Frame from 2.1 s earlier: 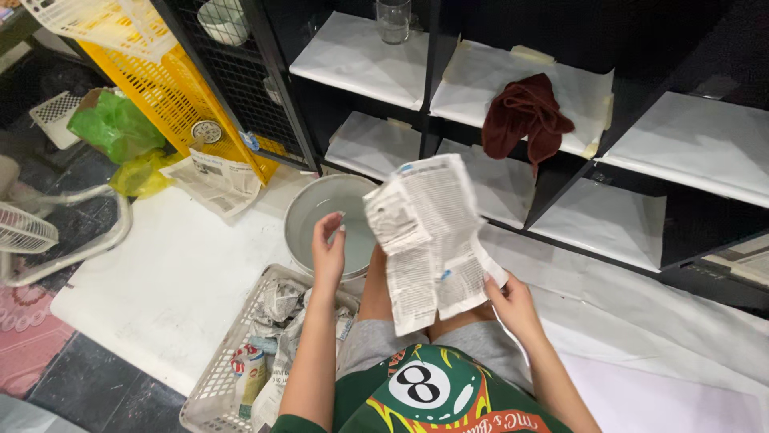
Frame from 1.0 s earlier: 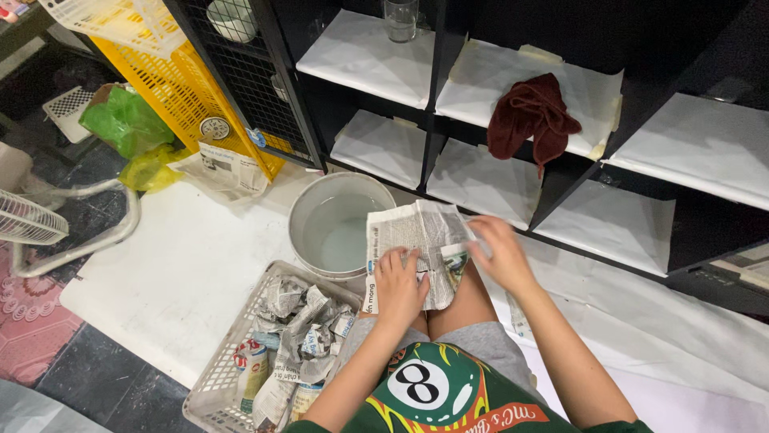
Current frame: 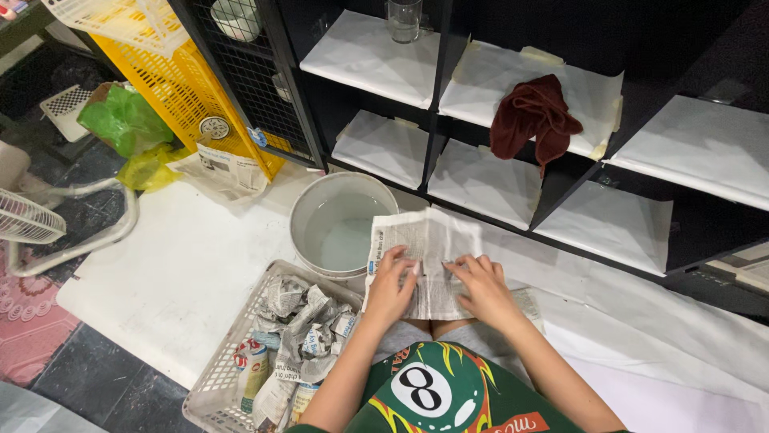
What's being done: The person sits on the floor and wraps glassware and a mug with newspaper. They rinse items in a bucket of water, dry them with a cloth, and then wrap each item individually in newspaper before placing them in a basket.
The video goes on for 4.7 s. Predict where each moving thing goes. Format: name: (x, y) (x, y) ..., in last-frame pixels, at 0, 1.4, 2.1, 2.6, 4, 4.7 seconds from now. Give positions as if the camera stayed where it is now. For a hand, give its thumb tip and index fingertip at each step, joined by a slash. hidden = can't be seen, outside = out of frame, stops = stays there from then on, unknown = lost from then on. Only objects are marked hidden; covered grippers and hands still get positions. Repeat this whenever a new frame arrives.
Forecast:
newspaper wrapping bundle: (427, 262) (435, 257) (432, 257) (444, 248) (456, 262) (460, 265)
left hand: (416, 273)/(414, 259) (421, 269)/(432, 247) (427, 279)/(426, 247) (443, 279)/(431, 244) (462, 290)/(446, 255) (467, 293)/(449, 255)
right hand: (461, 299)/(447, 264) (474, 272)/(472, 252) (451, 273)/(449, 247) (460, 258)/(459, 241) (483, 262)/(473, 255) (475, 258)/(473, 246)

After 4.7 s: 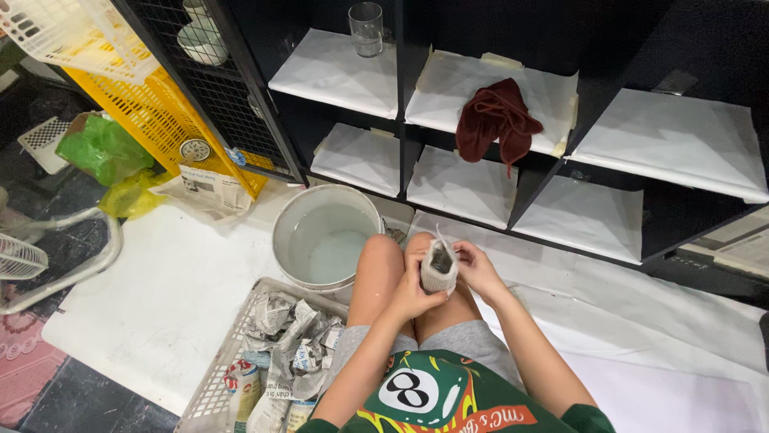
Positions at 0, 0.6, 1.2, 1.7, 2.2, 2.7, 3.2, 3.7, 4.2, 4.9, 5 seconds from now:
newspaper wrapping bundle: (439, 267) (435, 268) (432, 268) (439, 267) (435, 266) (434, 263) (444, 249) (422, 255) (440, 260) (461, 253) (457, 251)
left hand: (446, 294)/(426, 259) (450, 295)/(419, 251) (445, 290)/(429, 258) (445, 285)/(429, 260) (450, 282)/(401, 237) (450, 292)/(432, 249) (395, 244)/(415, 236) (400, 251)/(408, 232) (409, 244)/(429, 242) (430, 240)/(442, 241) (423, 239)/(440, 243)
right hand: (453, 259)/(451, 248) (443, 271)/(445, 257) (441, 293)/(441, 275) (441, 280)/(440, 257) (427, 262)/(426, 242) (424, 261)/(425, 241) (452, 238)/(457, 222) (424, 254)/(430, 235) (444, 241)/(451, 228) (465, 228)/(472, 218) (462, 223)/(468, 214)

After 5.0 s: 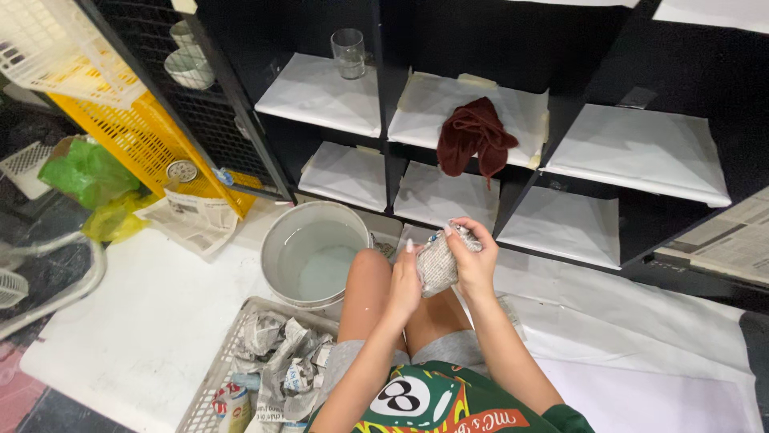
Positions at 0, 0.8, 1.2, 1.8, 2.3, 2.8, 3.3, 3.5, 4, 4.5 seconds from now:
newspaper wrapping bundle: (442, 259) (335, 287) (260, 346) (254, 371) (242, 384) (233, 385) (244, 382) stops
left hand: (411, 249)/(428, 252) (347, 298)/(338, 284) (266, 354)/(262, 350) (256, 363)/(253, 384) (243, 381)/(239, 400) (265, 366)/(241, 380) (293, 262)/(291, 257) (328, 191)/(325, 182) (363, 69)/(362, 38) (354, 81)/(350, 78)
right hand: (448, 232)/(453, 223) (317, 250)/(322, 232) (308, 264)/(312, 259) (317, 303)/(322, 292) (316, 302)/(322, 291) (315, 295)/(315, 286) (391, 220)/(384, 212) (414, 207)/(408, 201) (437, 202)/(431, 198) (421, 207)/(414, 205)

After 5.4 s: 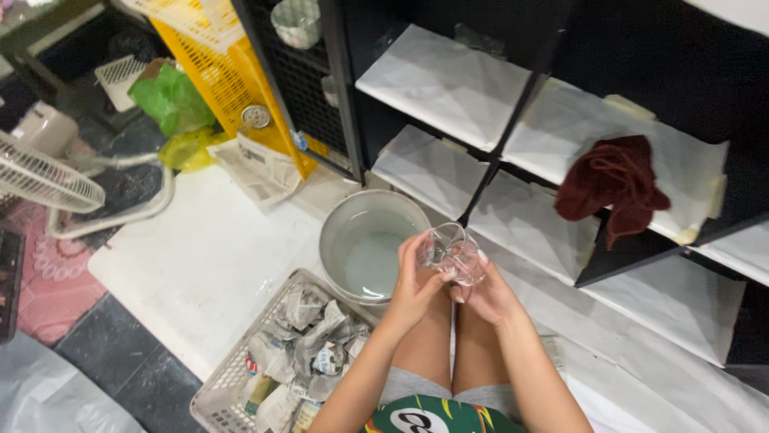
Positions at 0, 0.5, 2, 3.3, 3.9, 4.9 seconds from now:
clear glass mug: (452, 254) (414, 261) (388, 255) (387, 253) (377, 254) (386, 267)
left hand: (449, 276)/(424, 233) (399, 265)/(392, 250) (381, 250)/(379, 254) (371, 253)/(376, 252) (360, 244)/(379, 240) (376, 251)/(374, 255)
right hand: (483, 256)/(456, 248) (420, 253)/(414, 245) (382, 264)/(383, 239) (388, 243)/(386, 233) (383, 261)/(368, 245) (401, 263)/(394, 243)

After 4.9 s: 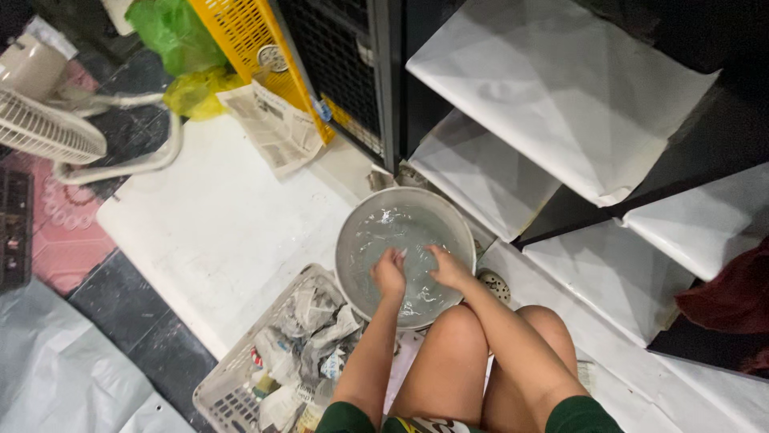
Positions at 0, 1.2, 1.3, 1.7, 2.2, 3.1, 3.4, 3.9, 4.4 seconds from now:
clear glass mug: (408, 265) (410, 263) (404, 260) (369, 262) (371, 261) (642, 378) (643, 422) (640, 422) (607, 388)
maroon cloth: (731, 301) (731, 301) (731, 301) (731, 301) (763, 281) (636, 358) (656, 356) (664, 342) (632, 337)
left hand: (399, 250)/(396, 253) (396, 244)/(408, 241) (408, 248)/(389, 236) (389, 265)/(356, 244) (388, 260)/(357, 237) (625, 370)/(633, 340) (646, 389)/(619, 385) (654, 379)/(621, 374) (605, 342)/(578, 345)
right hand: (427, 269)/(421, 243) (412, 288)/(408, 247) (423, 272)/(424, 234) (452, 297)/(454, 256) outside outside/(648, 414) outside/(700, 375) outside/(674, 343) (630, 409)/(651, 350)

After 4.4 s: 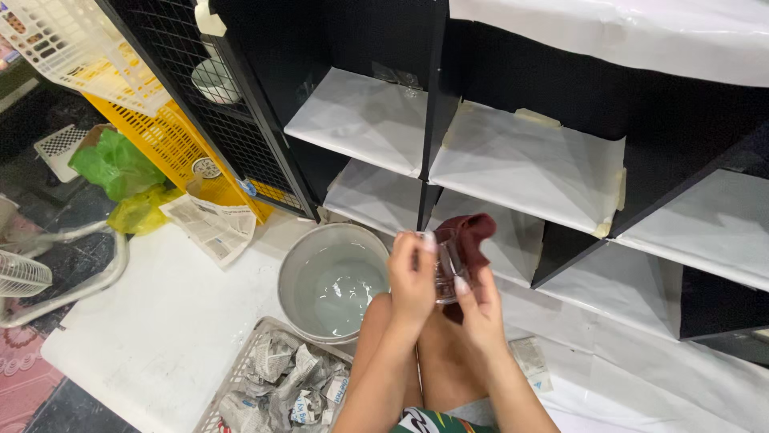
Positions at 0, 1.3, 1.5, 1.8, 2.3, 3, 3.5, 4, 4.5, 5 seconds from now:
clear glass mug: (447, 272) (435, 255) (409, 255) (390, 263) (359, 277) (375, 283) (388, 287) (373, 280) (338, 276) (362, 285)
maroon cloth: (466, 245) (467, 294) (431, 279) (387, 274) (381, 273) (374, 276) (423, 274) (572, 163) (552, 181) (562, 181)
left hand: (430, 240)/(425, 253) (404, 256)/(428, 248) (386, 265)/(416, 252) (353, 269)/(369, 249) (341, 278)/(355, 273) (355, 266)/(365, 250) (359, 273)/(377, 275) (352, 283)/(367, 273) (332, 288)/(340, 291) (333, 283)/(345, 289)
right hand: (460, 277)/(467, 242) (475, 287)/(472, 259) (434, 283)/(430, 268) (387, 264)/(379, 251) (382, 237)/(373, 233) (375, 258)/(368, 249) (439, 229)/(435, 232) (562, 145)/(571, 142) (558, 158)/(584, 161) (383, 299)/(383, 253)

